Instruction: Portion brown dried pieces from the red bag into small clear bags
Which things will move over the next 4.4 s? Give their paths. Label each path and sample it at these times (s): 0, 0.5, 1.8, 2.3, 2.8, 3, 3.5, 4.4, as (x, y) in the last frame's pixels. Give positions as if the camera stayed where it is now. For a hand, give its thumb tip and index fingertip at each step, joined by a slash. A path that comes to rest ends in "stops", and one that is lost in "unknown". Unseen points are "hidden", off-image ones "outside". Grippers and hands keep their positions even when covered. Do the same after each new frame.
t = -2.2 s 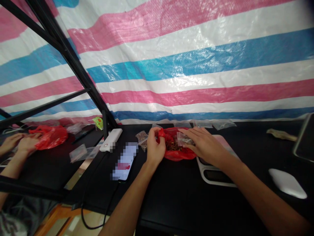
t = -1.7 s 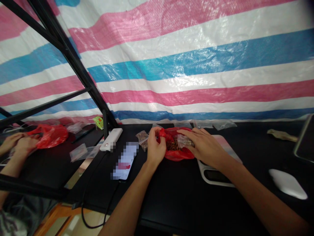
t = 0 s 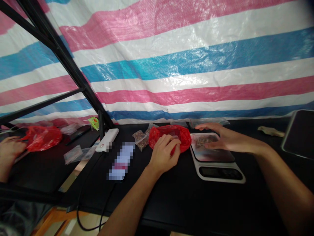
small clear bag of brown dried pieces: (206, 140) (205, 140) (202, 134) (208, 138) (208, 138) (208, 138) (207, 136) (174, 134)
left hand: (178, 145)/(182, 144) (159, 136)/(163, 138) (157, 136)/(161, 139) (189, 160)/(192, 163) (194, 162)/(196, 164) (196, 162)/(196, 164) (188, 158)/(191, 162) (171, 132)/(170, 134)
right hand: (203, 144)/(196, 129) (203, 146)/(198, 134) (198, 136)/(192, 128) (204, 127)/(199, 121) (208, 125)/(205, 125) (208, 126)/(206, 126) (203, 141)/(200, 131) (175, 139)/(176, 137)

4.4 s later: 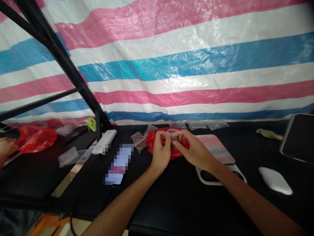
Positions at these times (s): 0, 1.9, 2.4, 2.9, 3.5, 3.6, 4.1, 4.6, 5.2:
small clear bag of brown dried pieces: (173, 137) (170, 140) (170, 140) (169, 139) (174, 142) (174, 142) (173, 142) (140, 125) hidden
left hand: (170, 134)/(169, 137) (165, 135)/(166, 137) (166, 136)/(167, 137) (166, 134)/(167, 135) (174, 137)/(172, 137) (174, 137)/(172, 137) (172, 136)/(172, 138) (138, 123)/(137, 123) (146, 133)/(147, 132)

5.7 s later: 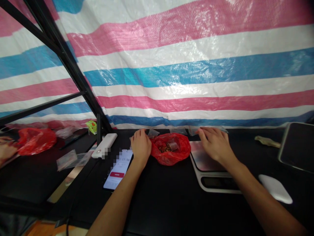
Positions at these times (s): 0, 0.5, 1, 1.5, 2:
left hand: (145, 135)/(146, 131) (141, 140)/(143, 134) (140, 137)/(144, 135) (144, 137)/(149, 135) (163, 142)/(169, 145)

